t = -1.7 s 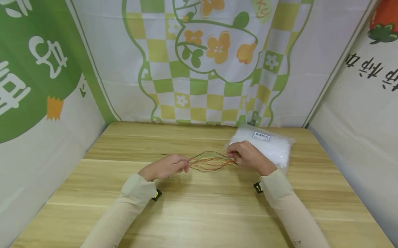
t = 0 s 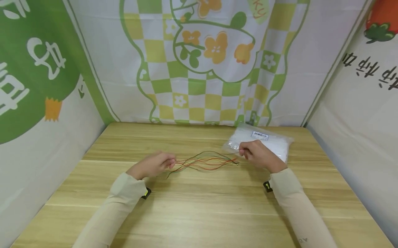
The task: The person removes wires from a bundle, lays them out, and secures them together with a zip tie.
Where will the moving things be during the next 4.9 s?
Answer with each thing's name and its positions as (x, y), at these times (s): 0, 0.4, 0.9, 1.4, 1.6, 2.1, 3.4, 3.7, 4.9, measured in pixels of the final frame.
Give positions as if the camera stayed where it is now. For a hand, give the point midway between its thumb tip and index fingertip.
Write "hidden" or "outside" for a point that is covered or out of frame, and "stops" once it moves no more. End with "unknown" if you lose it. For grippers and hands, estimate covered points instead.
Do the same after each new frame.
left hand: (168, 163) (160, 164) (156, 163) (157, 164) (160, 164) (157, 163) (186, 166) (191, 168) (197, 171)
right hand: (236, 151) (233, 155) (231, 156) (229, 158) (227, 159) (228, 160) (208, 162) (201, 163) (195, 167)

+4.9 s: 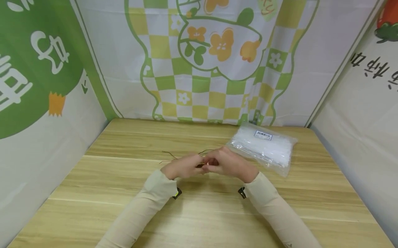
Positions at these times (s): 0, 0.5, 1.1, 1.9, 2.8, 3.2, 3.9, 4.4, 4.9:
left hand: (200, 170) (201, 172) (200, 170) (185, 165) (169, 168) (168, 164) (167, 161) (163, 160) (166, 160)
right hand: (198, 166) (199, 165) (203, 164) (221, 156) (233, 155) (236, 155) (234, 155) stops

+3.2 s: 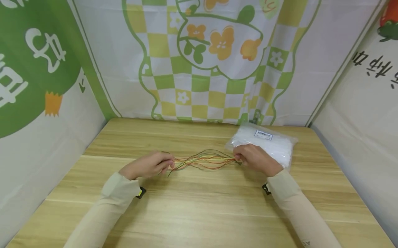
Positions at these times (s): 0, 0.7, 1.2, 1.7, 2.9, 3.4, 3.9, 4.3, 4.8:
left hand: (167, 164) (166, 161) (162, 160) (166, 160) (171, 163) (171, 162) (176, 153) stops
right hand: (236, 155) (234, 155) (234, 155) (232, 156) (228, 159) (230, 157) (231, 155) (233, 150) (236, 150)

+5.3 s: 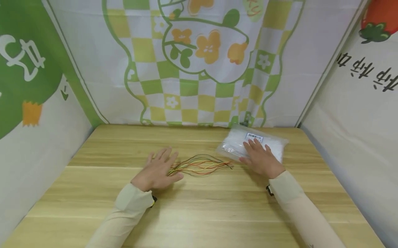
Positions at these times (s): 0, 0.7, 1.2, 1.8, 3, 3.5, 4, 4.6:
white zip tie: hidden hidden hidden hidden (219, 151) (211, 179) (204, 185) (198, 177)
left hand: (175, 162) (185, 166) stops
right hand: (236, 149) (240, 153) (241, 154) (244, 153) (219, 153) (204, 173) (205, 183) (198, 179)

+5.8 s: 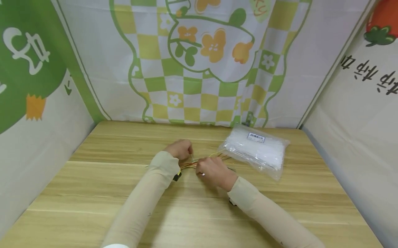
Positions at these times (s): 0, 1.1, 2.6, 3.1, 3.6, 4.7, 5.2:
white zip tie: (198, 164) (193, 162) (197, 162) (197, 163) (197, 163) (197, 160) (198, 152)
left hand: (184, 153) (188, 149) (192, 151) (192, 151) (191, 150) (193, 153) (191, 161)
right hand: (198, 173) (195, 181) (189, 150) (188, 151) (188, 151) (195, 150) (193, 139)

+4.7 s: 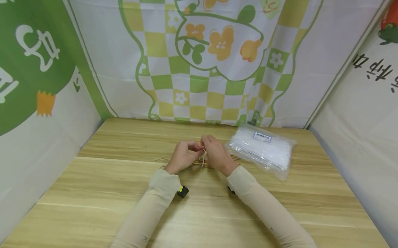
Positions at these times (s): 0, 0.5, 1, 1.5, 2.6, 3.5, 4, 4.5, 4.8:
bundle of colored wires: (200, 163) (205, 165) (205, 164) (208, 163) (213, 165) (204, 158) stops
white zip tie: (203, 158) (204, 150) (200, 155) (207, 153) (211, 148) (204, 140) (201, 150) (194, 150) (200, 152)
left hand: (198, 151) (196, 159) (196, 160) (203, 159) (204, 164) (196, 161) (190, 162) (179, 159) (171, 158)
right hand: (201, 148) (199, 137) (191, 149) (198, 152) (204, 134) (203, 160) (213, 163) (218, 162) (223, 162)

